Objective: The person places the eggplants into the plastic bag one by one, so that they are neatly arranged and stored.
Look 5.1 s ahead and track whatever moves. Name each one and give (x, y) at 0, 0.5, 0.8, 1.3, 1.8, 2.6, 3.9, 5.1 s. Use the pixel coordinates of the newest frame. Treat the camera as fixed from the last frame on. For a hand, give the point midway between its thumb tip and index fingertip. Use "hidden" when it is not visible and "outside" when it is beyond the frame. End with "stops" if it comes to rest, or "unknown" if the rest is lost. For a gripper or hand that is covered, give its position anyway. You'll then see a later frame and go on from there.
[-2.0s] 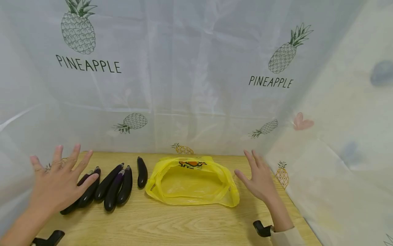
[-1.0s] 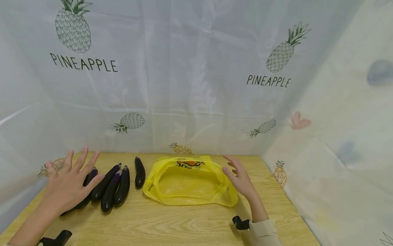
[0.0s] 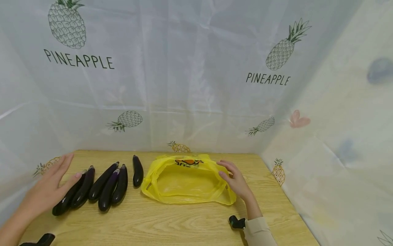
dark purple eggplant: (69, 195) (69, 195) (69, 195) (69, 195) (70, 192) (67, 193) (102, 181) (158, 187)
left hand: (72, 166) (62, 172) (62, 175) (65, 183) (68, 186) (68, 189) (101, 179) (160, 187)

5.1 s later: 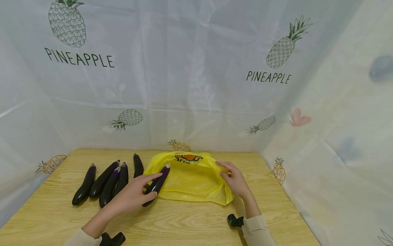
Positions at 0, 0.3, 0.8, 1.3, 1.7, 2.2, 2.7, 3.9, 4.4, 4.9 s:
dark purple eggplant: (157, 184) (159, 183) (166, 176) (167, 171) (168, 168) (166, 171) (166, 170) (163, 167) stops
left hand: (160, 185) (164, 183) (168, 177) (170, 173) (170, 170) (169, 171) (167, 175) (162, 170) stops

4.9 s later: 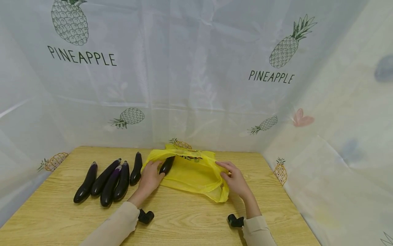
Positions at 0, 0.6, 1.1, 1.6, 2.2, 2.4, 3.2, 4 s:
left hand: (163, 169) (162, 170) (160, 167) (141, 161) (105, 166) (94, 172) (84, 181) (85, 187)

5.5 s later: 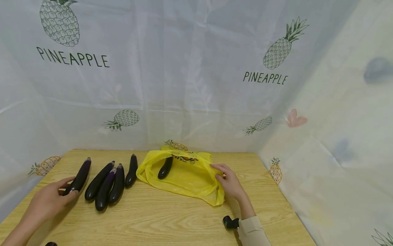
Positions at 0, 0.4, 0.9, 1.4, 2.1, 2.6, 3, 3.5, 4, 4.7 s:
dark purple eggplant: (79, 179) (90, 174) (116, 171) (137, 177) (159, 179) (168, 175) (171, 171) (170, 169) stops
left hand: (73, 187) (84, 181) (109, 181) (132, 188) (155, 188) (165, 183) (169, 179) (169, 176) (167, 173) (166, 174)

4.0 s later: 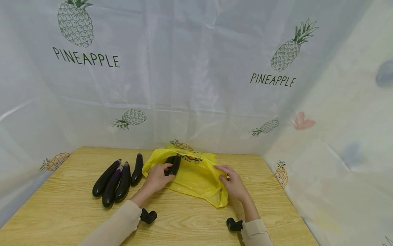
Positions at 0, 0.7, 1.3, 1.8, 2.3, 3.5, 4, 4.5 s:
left hand: (173, 173) (172, 174) (171, 174) (171, 172) (171, 173) (162, 169) (147, 165) (130, 164)

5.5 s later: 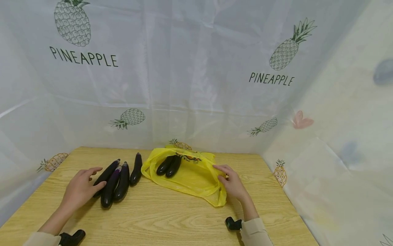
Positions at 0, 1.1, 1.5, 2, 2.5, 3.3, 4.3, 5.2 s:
dark purple eggplant: (105, 177) (102, 177) (100, 176) (98, 175) (113, 170) (150, 171) (175, 173) (182, 173)
left hand: (100, 178) (92, 186) (89, 186) (86, 183) (101, 180) (140, 180) (170, 180) (179, 181)

